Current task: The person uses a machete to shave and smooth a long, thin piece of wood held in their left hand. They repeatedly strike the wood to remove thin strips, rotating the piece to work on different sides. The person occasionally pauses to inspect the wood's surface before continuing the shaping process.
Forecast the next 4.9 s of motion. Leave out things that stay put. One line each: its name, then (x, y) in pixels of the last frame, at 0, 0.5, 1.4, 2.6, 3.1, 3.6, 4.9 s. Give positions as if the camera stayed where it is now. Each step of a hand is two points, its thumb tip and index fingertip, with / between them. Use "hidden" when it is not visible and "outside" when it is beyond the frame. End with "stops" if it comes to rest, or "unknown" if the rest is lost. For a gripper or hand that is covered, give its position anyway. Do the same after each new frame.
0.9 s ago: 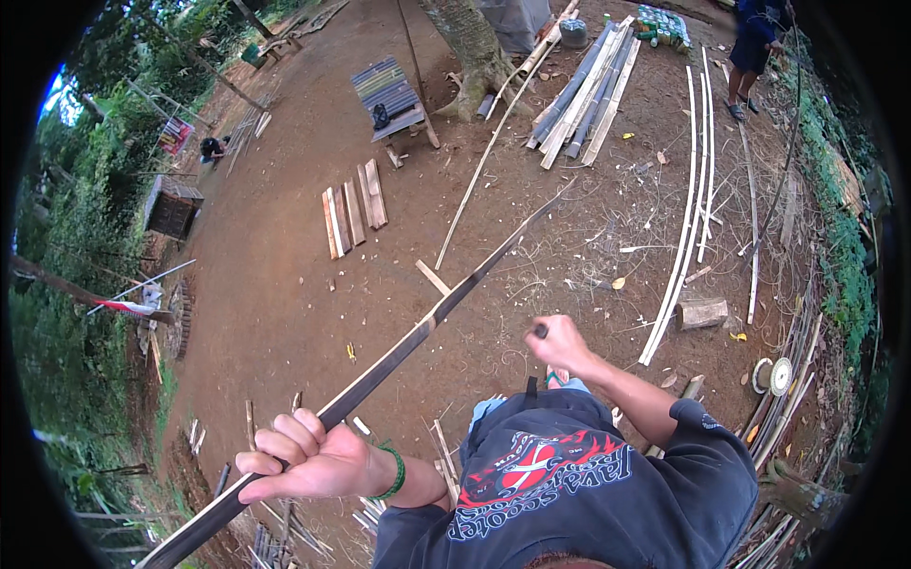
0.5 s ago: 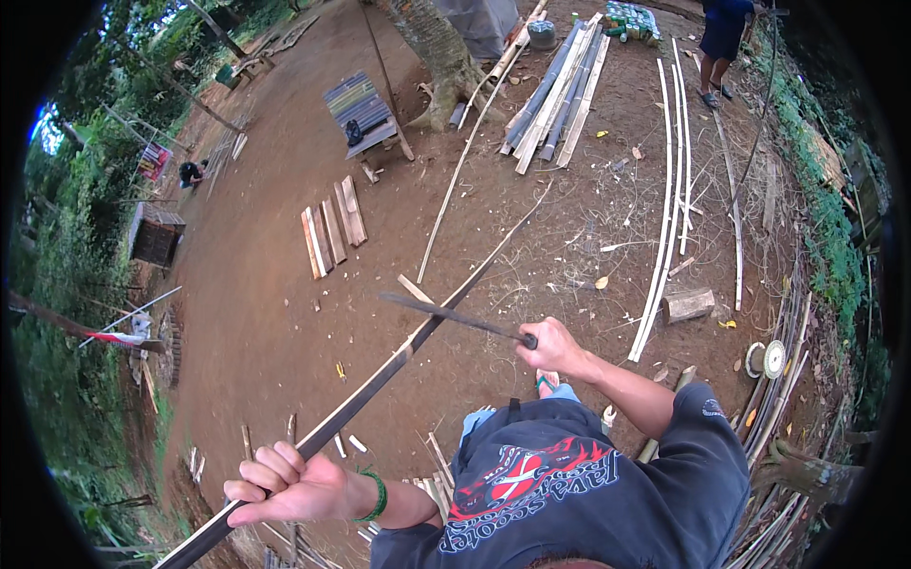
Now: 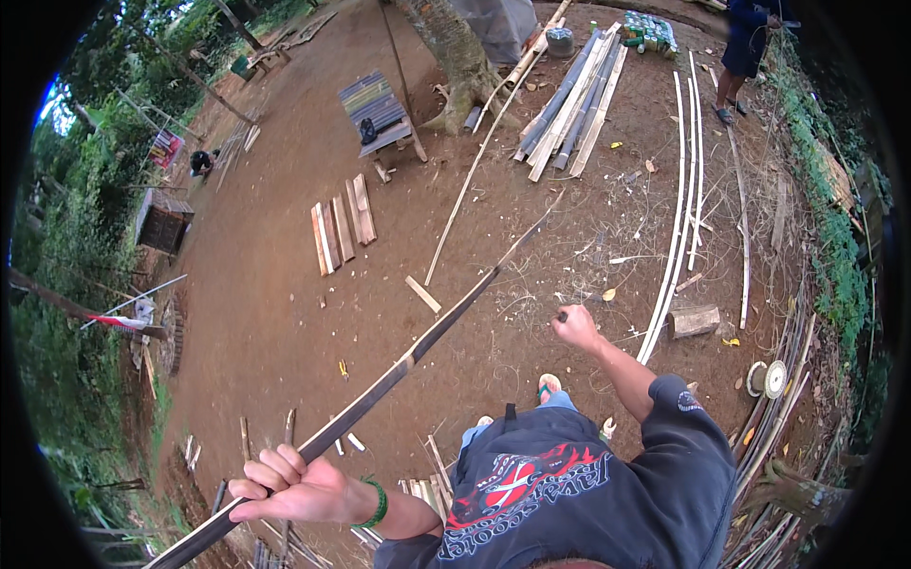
long bamboo strip: (391, 378) (385, 394) (365, 410) (407, 290) (396, 285) (414, 286) (417, 266)
machete: (562, 316) (526, 280) (448, 323) (389, 317) (392, 376) (417, 237) (393, 373)
left hand: (229, 516)/(265, 494) (224, 519)/(251, 504) (214, 550)/(227, 541) (393, 395)/(396, 412) (393, 414)/(393, 426) (398, 454)/(397, 463) (394, 429)/(406, 452)
right hand: (555, 321)/(561, 320) (513, 296)/(510, 311) (422, 346)/(433, 349) (425, 372)/(443, 377) (453, 344)/(461, 347) (492, 261)/(503, 268) (451, 358)/(454, 356)

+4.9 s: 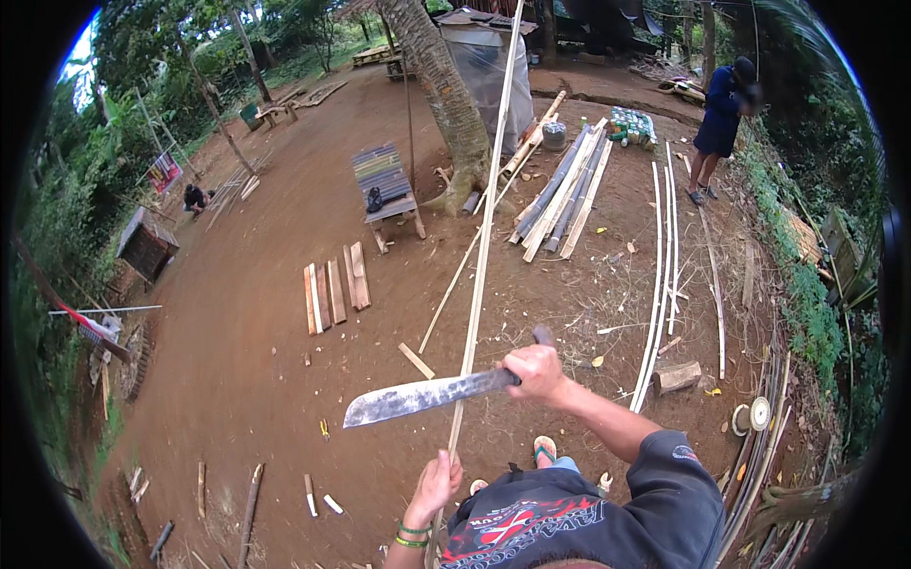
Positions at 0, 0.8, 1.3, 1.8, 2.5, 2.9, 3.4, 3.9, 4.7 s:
long bamboo strip: (477, 292) (492, 306) (490, 316) (479, 342) (472, 348) (463, 368) (474, 363) (468, 389) (464, 350)
machete: (448, 390) (539, 191) (517, 237) (462, 407) (471, 408) (487, 292) (491, 308) (548, 232) (460, 274)
left hand: (443, 450)/(450, 477) (439, 498)/(452, 526) (433, 491)/(446, 521) (434, 473)/(445, 508) (425, 487)/(435, 522) (422, 483)/(433, 517) (418, 508)/(427, 541) (422, 496)/(428, 531) (420, 490)/(434, 507)
right hand: (506, 372)/(511, 369) (587, 239)/(592, 244) (580, 264)/(580, 262) (520, 402)/(529, 395) (526, 384)/(532, 379) (550, 309)/(556, 312) (551, 313)/(552, 313) (551, 280)/(553, 293) (466, 344)/(478, 352)

